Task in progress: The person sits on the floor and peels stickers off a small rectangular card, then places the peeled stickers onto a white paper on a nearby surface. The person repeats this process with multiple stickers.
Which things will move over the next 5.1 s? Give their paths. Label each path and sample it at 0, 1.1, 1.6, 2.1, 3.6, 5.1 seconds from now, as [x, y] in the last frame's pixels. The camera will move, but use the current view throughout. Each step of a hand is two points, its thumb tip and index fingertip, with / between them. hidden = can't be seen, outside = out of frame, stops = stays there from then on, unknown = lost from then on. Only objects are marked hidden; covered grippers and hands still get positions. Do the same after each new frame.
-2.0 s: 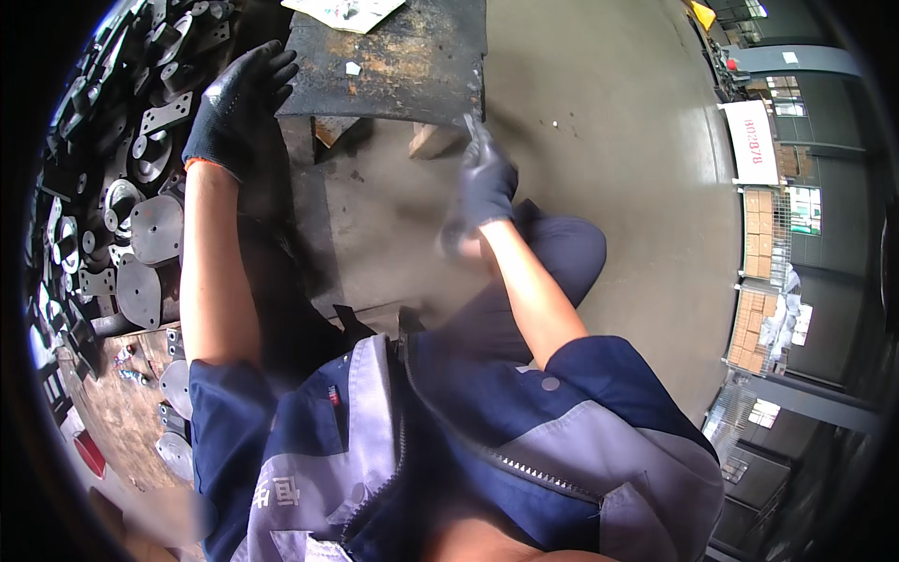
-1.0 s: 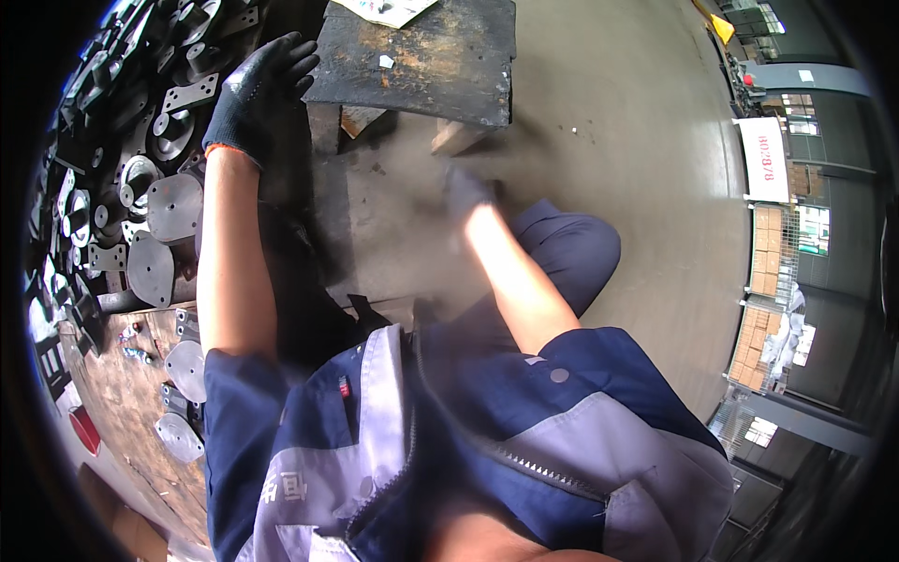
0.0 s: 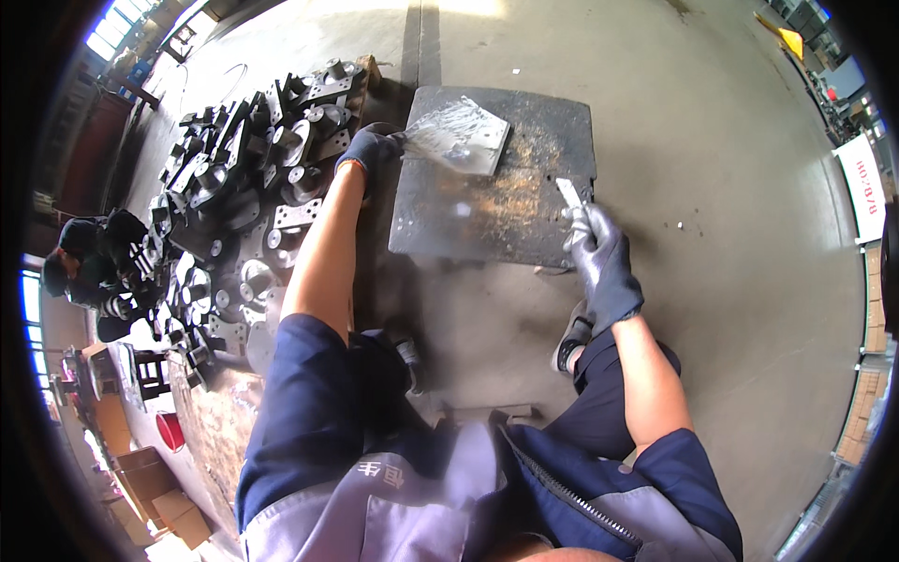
stained white card: [461, 136] [480, 217] [473, 223] [480, 222] [465, 228] [463, 228]
thin metal scraper blade: [570, 195] [524, 243] [557, 208] [534, 223] [500, 256] [524, 220]
left hand: [402, 143]/[403, 137] [419, 226]/[437, 243] [452, 274]/[461, 274] [453, 245]/[461, 256] [438, 258]/[441, 256] [426, 240]/[441, 262]
right hand: [581, 215]/[569, 214] [531, 256]/[523, 261] [569, 220]/[559, 225] [538, 232]/[548, 234] [517, 258]/[515, 264] [530, 230]/[527, 238]

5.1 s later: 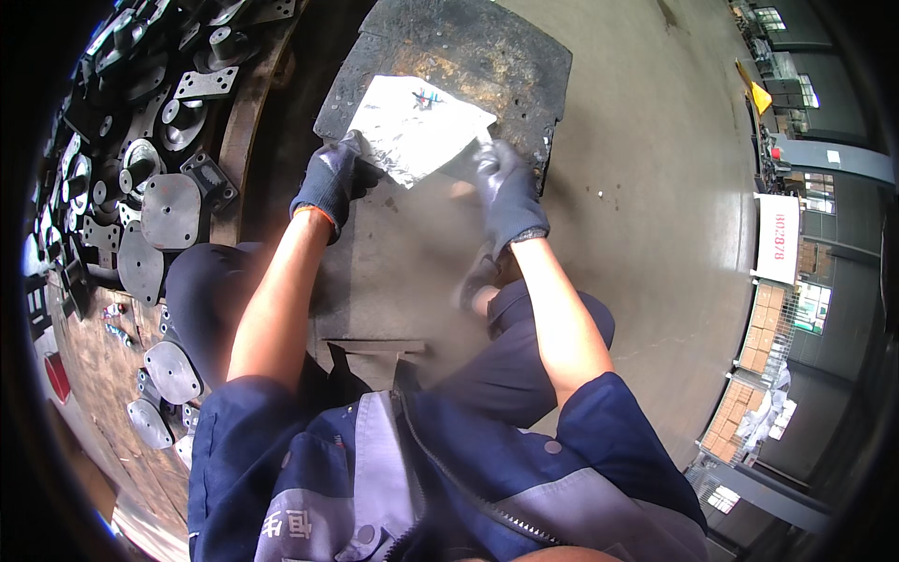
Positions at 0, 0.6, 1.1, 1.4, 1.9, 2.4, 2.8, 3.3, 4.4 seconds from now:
thin metal scraper blade: [485, 138] [484, 143] [467, 146] [448, 162] hidden hidden hidden hidden hidden
right hand: [489, 150]/[481, 158] [488, 162]/[491, 169] [477, 156]/[475, 168] [449, 167]/[456, 170] [448, 171]/[451, 170] [432, 163]/[443, 161] [431, 151]/[441, 154] [432, 157]/[440, 159] [425, 175]/[431, 177]

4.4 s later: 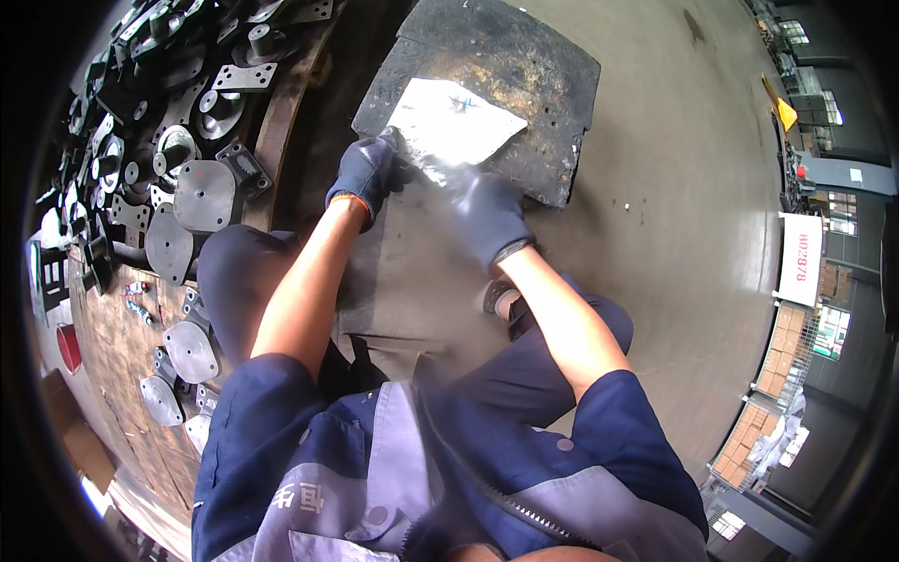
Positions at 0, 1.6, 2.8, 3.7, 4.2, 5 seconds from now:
red and white glue tube: [138, 288] [138, 288] [138, 288] [138, 288] [135, 280] [126, 242]
small red tube cap: hidden hidden hidden [106, 341] [104, 312] [108, 229]
left hand: [399, 132]/[403, 161] [342, 92]/[339, 111] [270, 65]/[285, 72] [156, 138]/[161, 130] [149, 289]/[142, 283] [103, 281]/[111, 214]
right hand: [458, 176]/[463, 178] [550, 220]/[549, 217] [522, 200]/[512, 209] [464, 278]/[469, 275] [487, 299]/[487, 296] [364, 206]/[350, 179]

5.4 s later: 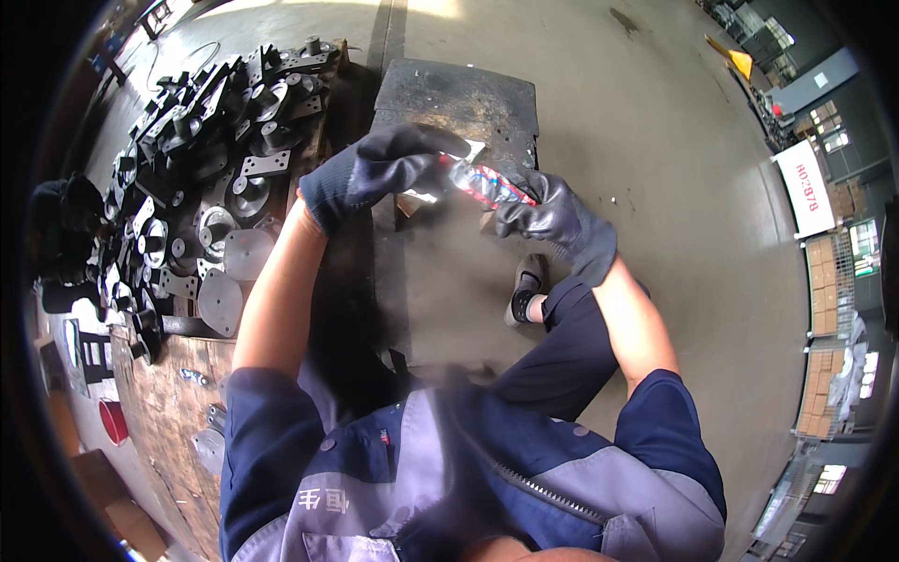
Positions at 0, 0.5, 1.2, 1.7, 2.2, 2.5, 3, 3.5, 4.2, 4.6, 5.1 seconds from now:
red and white glue tube: [487, 184] [478, 161] [486, 152] [485, 145] [480, 145] [475, 151] [474, 141] [478, 161] [489, 179] [490, 170] [484, 160]
small red tube cap: [444, 159] hidden hidden [446, 139] hidden hidden hidden [420, 120] stops
left hand: [421, 171]/[444, 153] [437, 149]/[449, 143] [441, 145]/[442, 148] [440, 142]/[451, 134] [439, 126]/[444, 139] [444, 140]/[444, 149] [444, 131]/[446, 135] [418, 117]/[418, 112] [497, 192]/[498, 193] [487, 166]/[502, 171] [501, 159]/[507, 157]
right hand: [495, 215]/[485, 192] [485, 184]/[478, 172] [502, 175]/[487, 161] [495, 169]/[489, 159] [493, 163]/[488, 150] [498, 164]/[498, 153] [496, 150]/[491, 146] [493, 170]/[492, 171] [497, 178]/[492, 181] [498, 168]/[495, 172] [503, 162]/[500, 169]

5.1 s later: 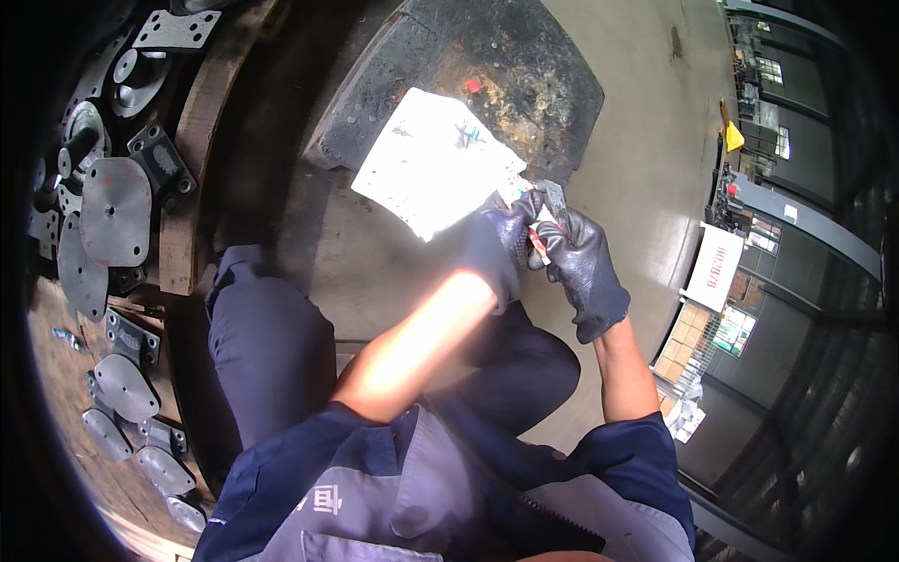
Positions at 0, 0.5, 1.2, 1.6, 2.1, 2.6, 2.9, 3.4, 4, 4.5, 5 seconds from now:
thin metal scraper blade: [546, 211] [549, 158] [535, 154] [527, 151] [553, 178] [577, 204] [568, 207] [561, 204] [557, 209] [549, 195] [547, 192]
red and white glue tube: [527, 214] [544, 224] [539, 228] [546, 222] [547, 217] [544, 222] [542, 210] [532, 204] stops
left hand: [543, 217]/[547, 210] [526, 198]/[543, 194] [522, 196]/[527, 207] [527, 190]/[530, 205] [527, 194]/[527, 210] [520, 188]/[527, 204] [534, 201]/[543, 213] [547, 232]/[561, 240] [547, 226]/[556, 238] [541, 229]/[549, 235] [537, 222]/[542, 232]
right hand: [543, 223]/[532, 223] [552, 192]/[551, 181] [521, 182]/[520, 198] [529, 172]/[522, 185] [525, 169]/[522, 179] [580, 229]/[569, 229] [565, 238]/[561, 246] [562, 233]/[555, 246] [557, 233]/[549, 233] [540, 223]/[539, 234] [539, 214]/[543, 229]

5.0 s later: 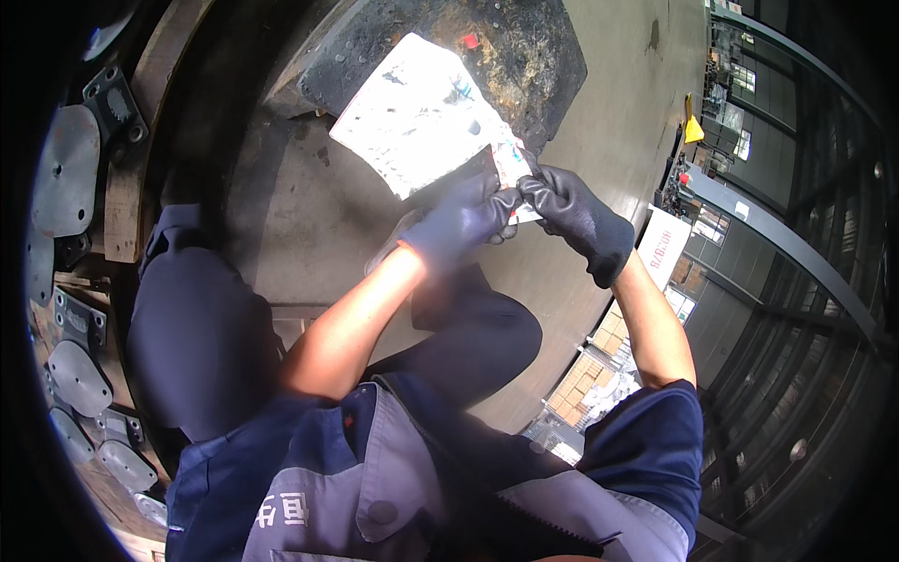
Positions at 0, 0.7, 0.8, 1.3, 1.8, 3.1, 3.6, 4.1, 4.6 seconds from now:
thin metal scraper blade: [531, 162] [528, 158] [532, 154] [523, 146] [528, 148] [528, 141] [522, 140] [519, 139] [539, 141]
red and white glue tube: [511, 170] [510, 169] [512, 170] [510, 170] [513, 174] [522, 187] stops
left hand: [516, 190]/[519, 200] [502, 184]/[505, 192] [507, 183]/[505, 195] [511, 176]/[518, 189] [516, 167]/[520, 182] [509, 159]/[511, 177] [508, 166]/[515, 187] [504, 166]/[506, 187] [511, 171]/[504, 167]
right hand: [522, 182]/[522, 198] [518, 180]/[514, 195] [519, 179]/[516, 192] [511, 171]/[509, 183] [526, 180]/[514, 182] [523, 169]/[512, 165] [525, 169]/[505, 167] [517, 163]/[500, 170] [518, 175]/[505, 169]

